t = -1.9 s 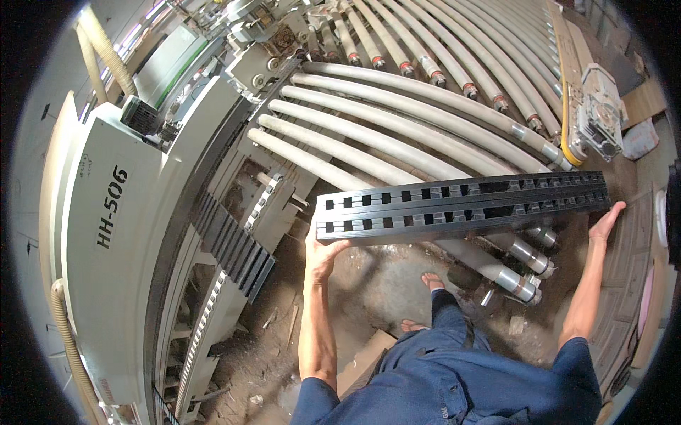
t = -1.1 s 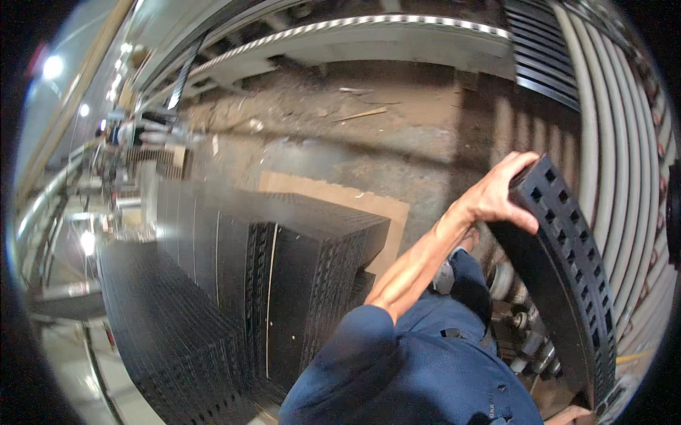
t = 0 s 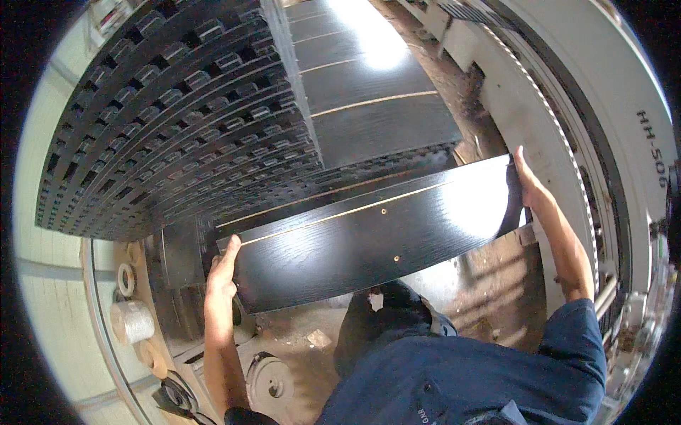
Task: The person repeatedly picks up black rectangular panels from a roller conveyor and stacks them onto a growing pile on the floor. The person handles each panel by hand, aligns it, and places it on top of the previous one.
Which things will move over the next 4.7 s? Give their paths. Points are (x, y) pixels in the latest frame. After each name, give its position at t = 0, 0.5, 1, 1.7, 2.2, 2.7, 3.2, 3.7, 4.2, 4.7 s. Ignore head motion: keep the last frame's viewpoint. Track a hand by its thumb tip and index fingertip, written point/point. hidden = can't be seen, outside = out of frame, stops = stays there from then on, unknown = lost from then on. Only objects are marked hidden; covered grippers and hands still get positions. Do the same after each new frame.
pair of black grooved panels: (383, 234) (366, 218) (357, 217) (358, 212) (352, 212) (361, 205) (358, 149) (358, 149) (358, 149) hidden
black grooved panel: (597, 344) (597, 344) (597, 344) (597, 344) (597, 344) (597, 344) (597, 344) (597, 344) (600, 344) (573, 370)
left hand: (236, 237)/(229, 252) (221, 243)/(209, 250) (271, 259)/(278, 248) (247, 272)/(257, 255) (211, 294)/(216, 267) (198, 288)/(205, 258) (217, 278)/(210, 265) (405, 241)/(403, 243) (482, 234)/(476, 239) (530, 321)/(526, 320)
right hand: (517, 148)/(497, 172) (488, 162)/(484, 177) (485, 155)/(481, 168) (510, 155)/(488, 163) (532, 187)/(503, 179) (528, 193)/(502, 181) (525, 210)/(507, 205) (574, 337)/(575, 340) (571, 355)/(573, 361) (532, 371)/(533, 382)

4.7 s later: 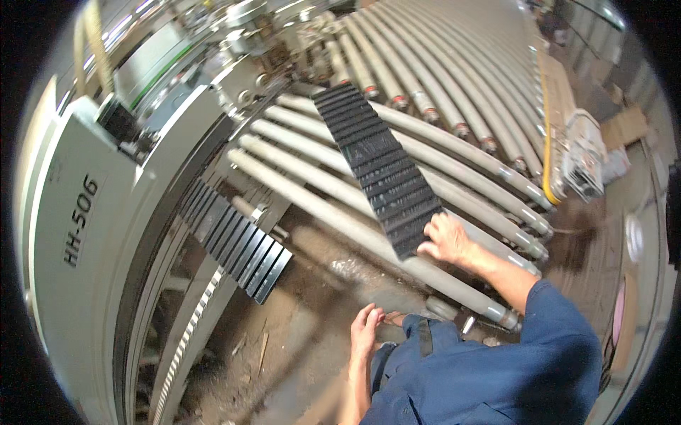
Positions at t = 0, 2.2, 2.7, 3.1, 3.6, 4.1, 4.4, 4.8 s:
black grooved panel: (378, 170) (471, 205) (471, 205) (471, 205) hidden hidden hidden hidden
black grooved panel: (234, 239) (331, 222) (356, 247) (433, 240) (487, 220) (484, 220) stops
left hand: (374, 313)/(373, 305) (337, 324)/(342, 313) (380, 354)/(385, 334) (400, 353)/(369, 323) (422, 294)/(406, 277) (407, 311)/(410, 274) (408, 302)/(412, 266) (409, 300)/(414, 267)
right hand: (421, 251)/(431, 234) (352, 325)/(355, 313) (371, 242)/(363, 246) (435, 256)/(430, 254) (484, 234)/(476, 233) (440, 315)/(476, 276) (432, 321)/(469, 282) (437, 319)/(469, 284)

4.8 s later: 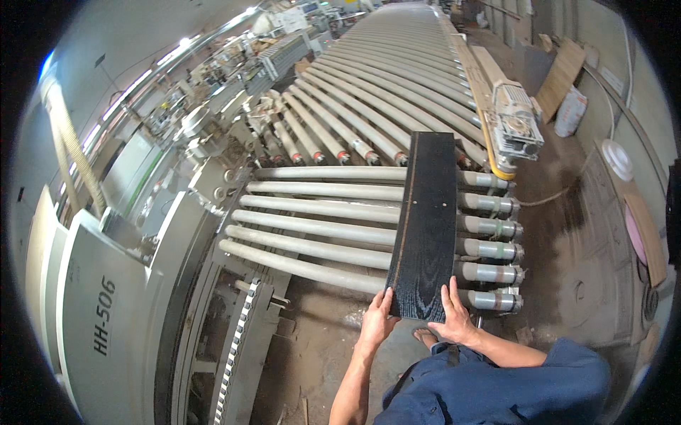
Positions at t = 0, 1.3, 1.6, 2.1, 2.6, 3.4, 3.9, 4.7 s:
black grooved panel: (428, 223) (389, 325) stops
left hand: (398, 319)/(390, 289) outside unknown
right hand: (431, 327)/(446, 285) (367, 322)/(351, 302) (339, 350)/(319, 337) (339, 348)/(318, 339) (343, 345)/(326, 334) (346, 345)/(330, 334) (349, 343)/(332, 332) (354, 338)/(337, 330)

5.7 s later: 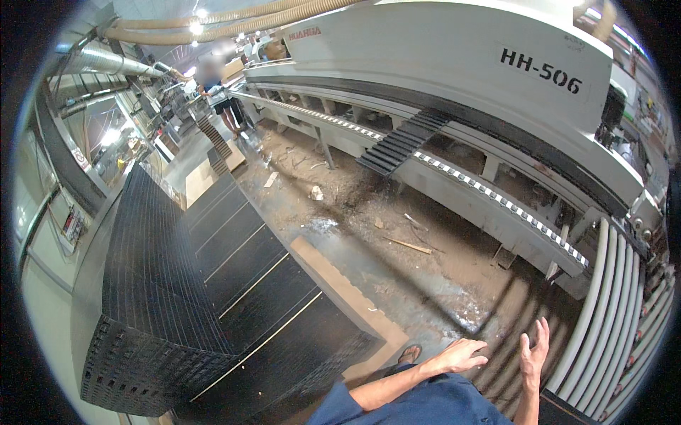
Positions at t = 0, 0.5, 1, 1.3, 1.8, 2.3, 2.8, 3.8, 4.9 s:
black grooved panel: (402, 141) (402, 141) (402, 141) (402, 141) (402, 141) (402, 141) (402, 141) (627, 274) (629, 339)
left hand: (484, 360)/(484, 344) (464, 357)/(463, 341) (447, 349)/(445, 335) (443, 343)/(440, 331) (446, 344)/(444, 332) (460, 354)/(458, 342) (470, 363)/(468, 350) (472, 375)/(471, 362) (533, 348)/(533, 351)
right hand: (525, 338)/(538, 322) (509, 310)/(520, 289) (482, 255)/(490, 236) (471, 239)/(480, 221) (482, 255)/(494, 235) (526, 269)/(531, 261) (552, 289)/(561, 284) (597, 327)/(603, 322) (548, 355)/(555, 362)

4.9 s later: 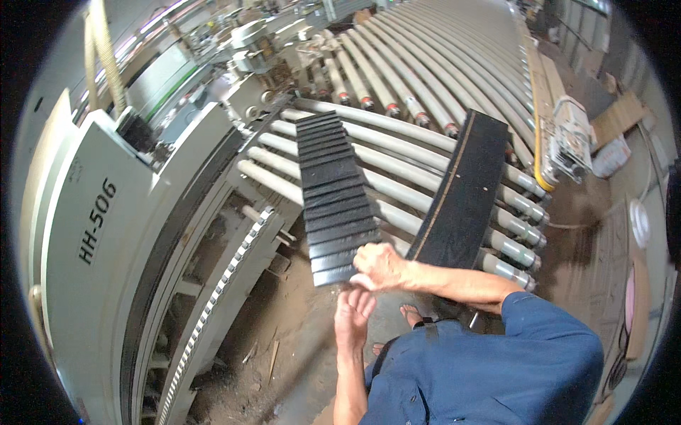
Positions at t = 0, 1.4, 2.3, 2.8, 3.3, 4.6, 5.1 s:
black grooved panel: (335, 197) (445, 232) outside stops
left hand: (348, 301)/(354, 289) (418, 291)/(421, 291) (345, 340)/(349, 336) (373, 379)/(379, 377) (368, 369)/(374, 367) (376, 361)/(375, 360) (375, 361)/(378, 360)
right hand: (357, 279)/(367, 266) (473, 221)/(474, 225) (378, 200)/(381, 181) (372, 258)/(369, 244) (402, 268)/(396, 259) (408, 260)/(405, 251) (411, 258)/(402, 249)

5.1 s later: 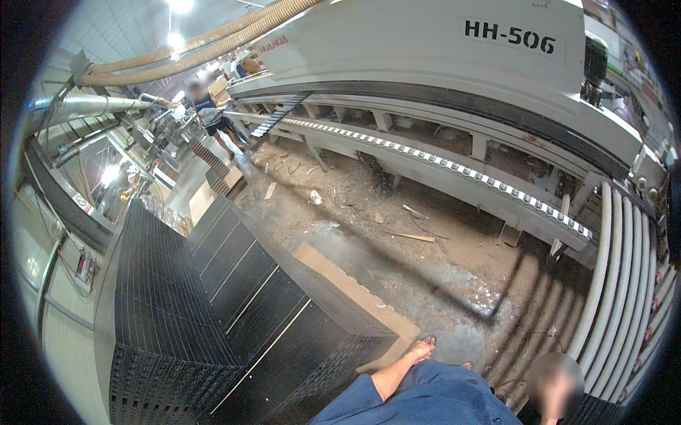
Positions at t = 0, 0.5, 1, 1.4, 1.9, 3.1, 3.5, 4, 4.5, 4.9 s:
left hand: (435, 345)/(435, 347) (434, 345)/(434, 347) (435, 345)/(433, 348) (435, 342)/(435, 345) (431, 340)/(435, 341) (432, 341)/(432, 336) (428, 343)/(428, 342) (409, 353)/(411, 356) (410, 366)/(412, 370) (410, 367)/(413, 372)
right hand: (545, 379)/(554, 370) (547, 380)/(555, 372) (547, 380)/(558, 370) (549, 380)/(560, 368) (552, 379)/(562, 368) (548, 377)/(555, 370) (543, 350)/(550, 345) (489, 288)/(495, 268) (473, 245)/(472, 221) (480, 233)/(483, 209)

